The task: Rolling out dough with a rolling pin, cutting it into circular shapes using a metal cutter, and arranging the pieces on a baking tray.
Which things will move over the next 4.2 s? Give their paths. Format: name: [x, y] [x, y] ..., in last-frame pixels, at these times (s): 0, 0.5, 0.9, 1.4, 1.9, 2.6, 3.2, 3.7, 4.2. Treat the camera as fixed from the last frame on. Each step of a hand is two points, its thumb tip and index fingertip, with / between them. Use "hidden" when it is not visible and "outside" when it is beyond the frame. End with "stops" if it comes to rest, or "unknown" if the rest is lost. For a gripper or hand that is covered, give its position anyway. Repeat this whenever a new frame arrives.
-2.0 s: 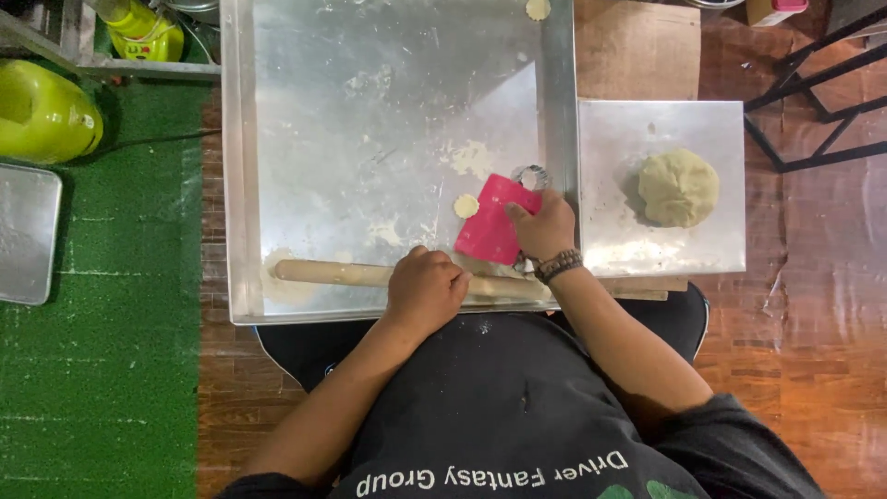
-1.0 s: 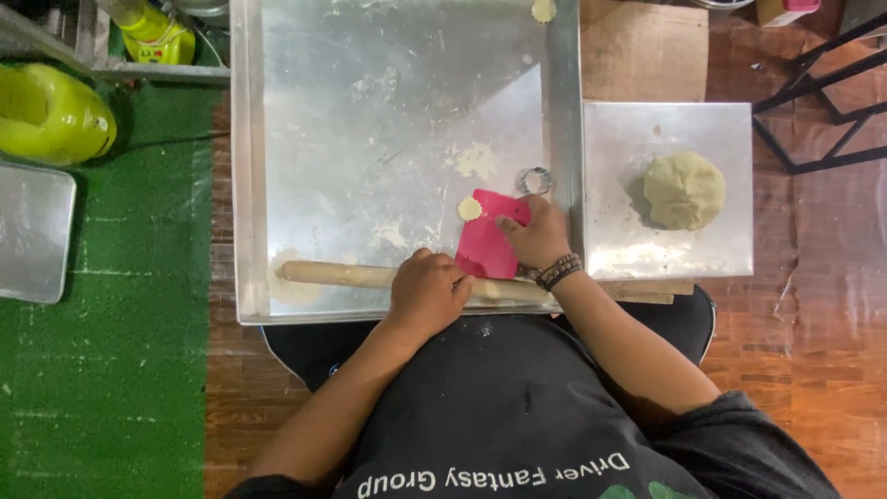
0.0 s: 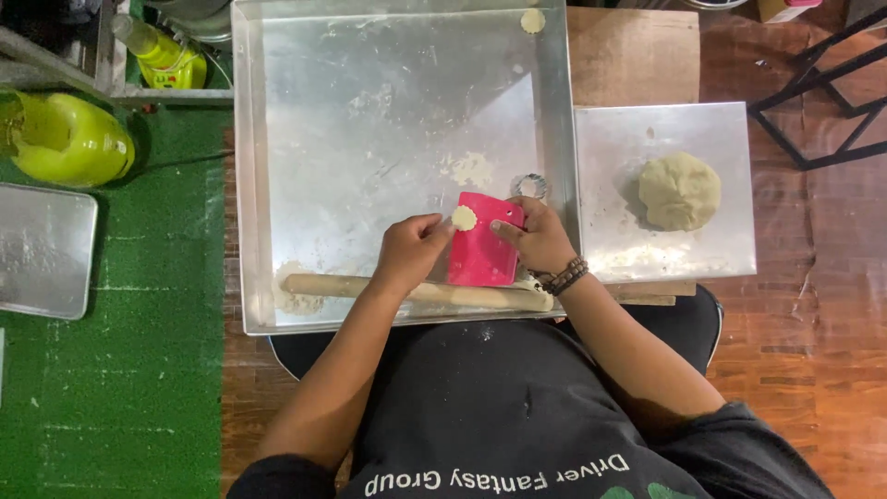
pink dough scraper: [485, 240] [568, 209] [575, 214] [586, 205] [586, 208] [652, 186] [621, 194] [632, 196] [632, 196]
small round dough cutout: [463, 218] [504, 160] [546, 56] [548, 43] stops
left hand: [448, 228]/[442, 223] [498, 163]/[494, 163] [538, 64]/[533, 62] [537, 44]/[532, 50] [534, 43]/[533, 45] [418, 178]/[421, 170] [507, 263]/[500, 215] [465, 233]/[443, 189] [484, 270]/[479, 249]
right hand: [489, 226]/[494, 212] [571, 206]/[587, 196] [574, 217]/[588, 209] [577, 213]/[586, 206] [574, 216]/[584, 207] [642, 175]/[664, 147] [619, 193]/[632, 169] [597, 233]/[597, 220] [509, 272]/[507, 260]

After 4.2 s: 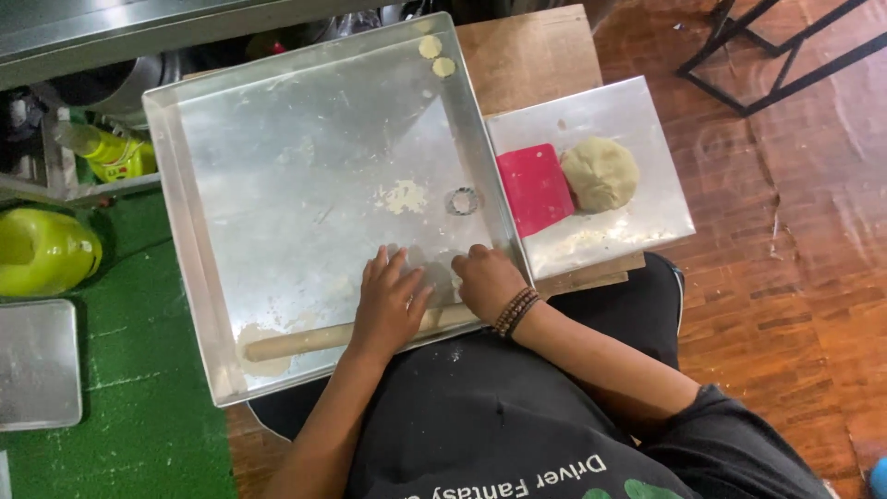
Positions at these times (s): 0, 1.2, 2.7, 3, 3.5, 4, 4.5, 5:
left hand: [432, 290]/[424, 271] [427, 273]/[401, 194] [472, 329]/[441, 213] [467, 326]/[423, 209] [472, 347]/[445, 225] [453, 298]/[409, 203] [471, 290]/[443, 216] [470, 295]/[433, 215]
right hand: [466, 285]/[461, 273] [423, 268]/[396, 270] [425, 286]/[395, 248] [429, 325]/[412, 265] [422, 315]/[409, 229] [424, 235]/[392, 218] [401, 228]/[370, 230] [438, 249]/[407, 205]

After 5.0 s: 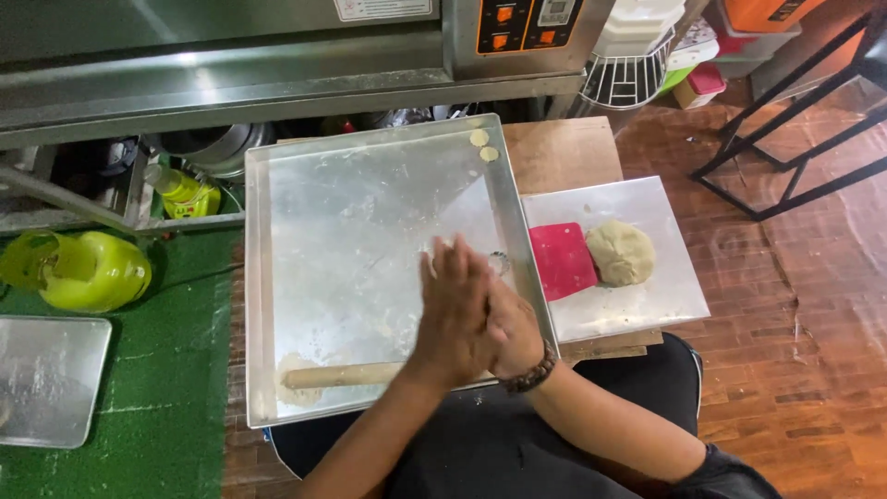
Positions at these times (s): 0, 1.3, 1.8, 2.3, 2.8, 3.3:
left hand: [507, 330]/[484, 260] [487, 324]/[462, 244] [510, 353]/[499, 267] [483, 316]/[462, 248] [514, 352]/[504, 272] [488, 325]/[470, 248]
right hand: [487, 286]/[464, 251] [476, 310]/[456, 261] [494, 271]/[470, 266] [486, 354]/[487, 266] [478, 285]/[445, 278] [496, 312]/[472, 262]

